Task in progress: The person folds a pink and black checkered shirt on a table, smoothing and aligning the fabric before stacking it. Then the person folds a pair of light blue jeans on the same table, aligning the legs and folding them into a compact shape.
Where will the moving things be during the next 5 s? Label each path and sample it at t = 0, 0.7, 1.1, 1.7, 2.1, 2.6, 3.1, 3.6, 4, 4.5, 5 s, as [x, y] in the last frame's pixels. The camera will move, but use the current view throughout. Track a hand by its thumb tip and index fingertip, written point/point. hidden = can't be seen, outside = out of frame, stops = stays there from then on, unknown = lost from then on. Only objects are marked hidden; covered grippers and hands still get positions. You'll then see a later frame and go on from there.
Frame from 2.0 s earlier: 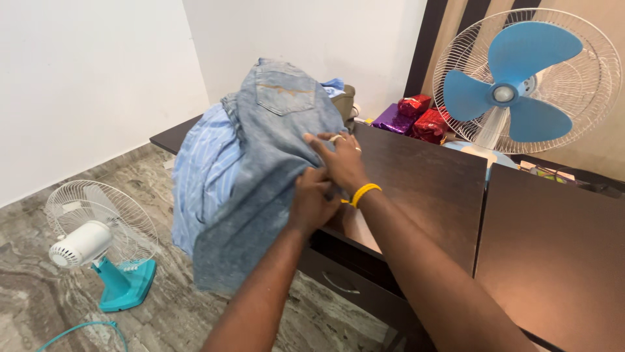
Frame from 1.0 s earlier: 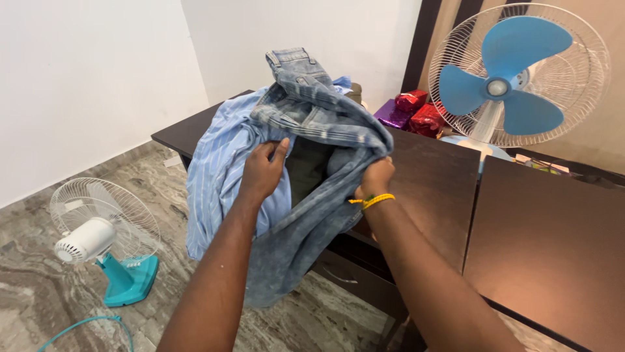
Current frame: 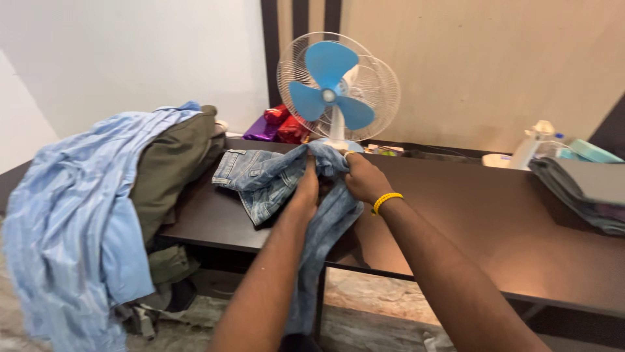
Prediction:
light blue jeans: [317, 171] [353, 165] [371, 173] [351, 182] [357, 187] [358, 190] [362, 189] [373, 213] [365, 216] [361, 217] [363, 224]
left hand: [310, 152]/[336, 169] [359, 171]/[371, 177] [355, 171]/[372, 161] [304, 176]/[294, 178] [293, 180]/[276, 178] [280, 185]/[276, 178] [328, 182]/[309, 176] [320, 221]/[305, 210] [289, 180]/[288, 166] [271, 215]/[256, 187] [253, 172]/[237, 164]
right hand: [348, 173]/[342, 154] [353, 204]/[386, 161] [422, 226]/[409, 185] [476, 198]/[470, 162] [474, 217]/[467, 201] [476, 228]/[472, 199] [505, 227]/[483, 209] [517, 193]/[528, 198] [504, 209]/[513, 216] [494, 222]/[502, 210] [570, 228]/[560, 221]

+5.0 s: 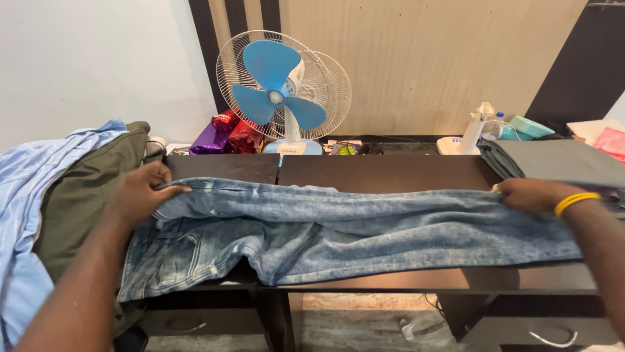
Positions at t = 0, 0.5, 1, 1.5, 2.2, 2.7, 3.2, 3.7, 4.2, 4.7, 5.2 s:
light blue jeans: [317, 230] [315, 221] [303, 222] [309, 223] [307, 214] [307, 210] [308, 209] [314, 210] [312, 211] [318, 213] [318, 216]
left hand: [186, 191]/[165, 184] [270, 190]/[255, 187] [229, 212]/[213, 193] [292, 222]/[275, 202] [384, 262]/[378, 224] [373, 220]/[370, 221] [407, 248]/[402, 216] [395, 228]/[403, 209] [389, 230]/[398, 224] [392, 224]/[399, 211] [286, 214]/[278, 192]
right hand: [508, 204]/[499, 199] [430, 185]/[431, 170] [427, 208]/[432, 197] [451, 228]/[456, 227] [503, 228]/[508, 225] [540, 215]/[550, 226] [622, 235]/outside outside outside/[621, 223] [516, 237]/[521, 211] [483, 214]/[498, 197]

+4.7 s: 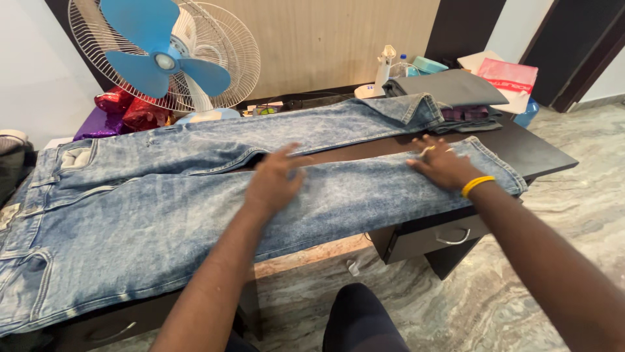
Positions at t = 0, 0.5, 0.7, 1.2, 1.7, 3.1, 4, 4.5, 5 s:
light blue jeans: [229, 184] [232, 187] [233, 188] [239, 192] [240, 190] [232, 180] [238, 193] [219, 195] [213, 190]
left hand: [303, 178]/[308, 164] [193, 193]/[180, 172] [187, 203]/[168, 175] [164, 185]/[154, 189] [155, 175]/[144, 169] [304, 134]/[280, 124] [128, 180]/[108, 178] [147, 167]/[123, 158] [153, 155]/[127, 150]
right hand: [415, 165]/[418, 141] [387, 151]/[399, 133] [370, 153]/[386, 128] [363, 138]/[373, 144] [376, 137]/[384, 124] [371, 114]/[383, 97] [317, 132]/[332, 122] [305, 125]/[330, 113] [305, 116]/[329, 104]

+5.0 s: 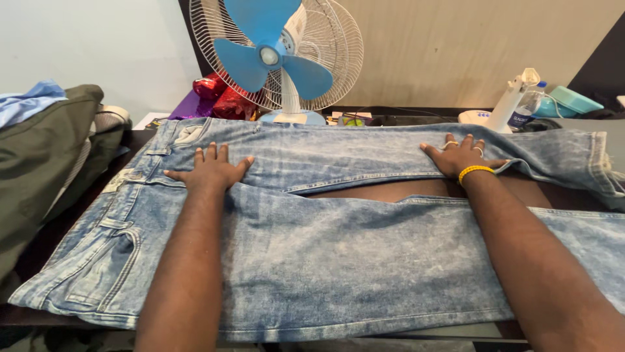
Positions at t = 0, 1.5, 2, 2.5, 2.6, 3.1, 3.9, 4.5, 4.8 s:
light blue jeans: [298, 207] [291, 213] [315, 204] [313, 210] [313, 209] [311, 218] [311, 223] [311, 203] [307, 198]
left hand: [249, 158]/[223, 145] [235, 202]/[211, 181] [237, 193]/[204, 179] [205, 231]/[211, 220] [190, 227]/[191, 220] [130, 321]/[168, 261] [72, 316]/[80, 285] [79, 249]/[65, 232] [80, 238]/[75, 225]
right hand: [421, 145]/[449, 135] [413, 226]/[424, 211] [463, 209]/[489, 206] [426, 230]/[421, 206] [423, 243]/[410, 213] [464, 323]/[425, 266] [548, 277]/[520, 244] [491, 199]/[476, 168] [472, 195]/[458, 173]

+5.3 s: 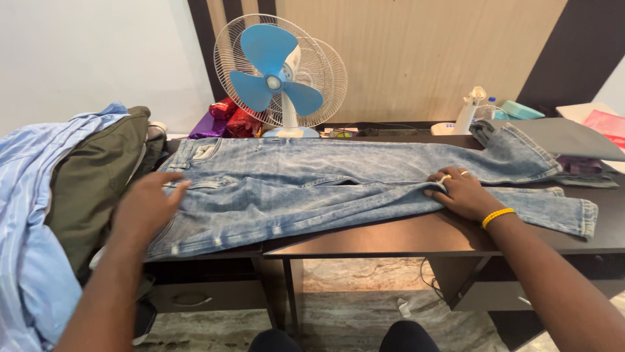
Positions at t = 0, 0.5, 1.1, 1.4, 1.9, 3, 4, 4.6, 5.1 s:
light blue jeans: [312, 191] [315, 201] [307, 199] [307, 202] [306, 204] [308, 204] [293, 210] [286, 207] [285, 209]
left hand: [185, 186]/[177, 179] [224, 195]/[208, 186] [269, 175]/[252, 162] [269, 179]/[251, 163] [268, 179]/[250, 164] [239, 166]/[225, 160] [213, 185]/[182, 167] [237, 160]/[217, 146] [241, 157]/[222, 145]
right hand: [429, 193]/[428, 181] [471, 188]/[460, 194] [478, 183]/[483, 180] [475, 183]/[487, 164] [480, 169]/[470, 154] [490, 161]/[499, 147] [448, 162]/[462, 149] [417, 160]/[430, 144] [416, 154]/[429, 140]

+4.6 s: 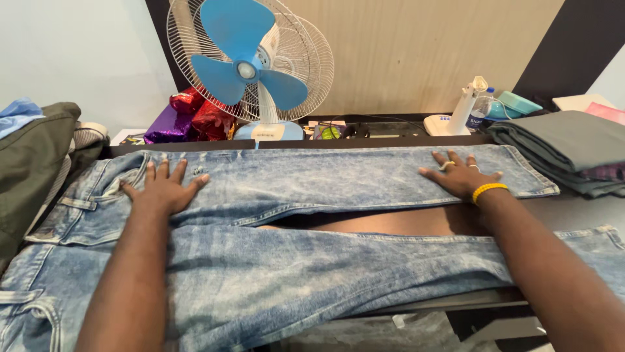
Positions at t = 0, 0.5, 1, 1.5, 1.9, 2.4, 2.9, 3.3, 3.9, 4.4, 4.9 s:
light blue jeans: [269, 233] [268, 235] [271, 226] [276, 224] [278, 223] [278, 214] [288, 210] [291, 212] [286, 213] [290, 203] [292, 203]
left hand: [206, 178]/[182, 159] [211, 174]/[188, 157] [205, 162]/[194, 159] [235, 224]/[222, 201] [222, 232]/[193, 208] [217, 218]/[191, 193] [223, 219]/[215, 204] [277, 246]/[246, 211] [176, 232]/[142, 217] [185, 216]/[155, 201] [183, 220]/[158, 203]
right hand: [421, 173]/[435, 153] [420, 165]/[432, 147] [423, 160]/[427, 150] [431, 236]/[426, 221] [431, 225]/[434, 216] [457, 219]/[463, 205] [482, 219]/[494, 200] [505, 234]/[510, 202] [442, 202]/[449, 179] [427, 184]/[439, 167] [435, 183]/[446, 169]

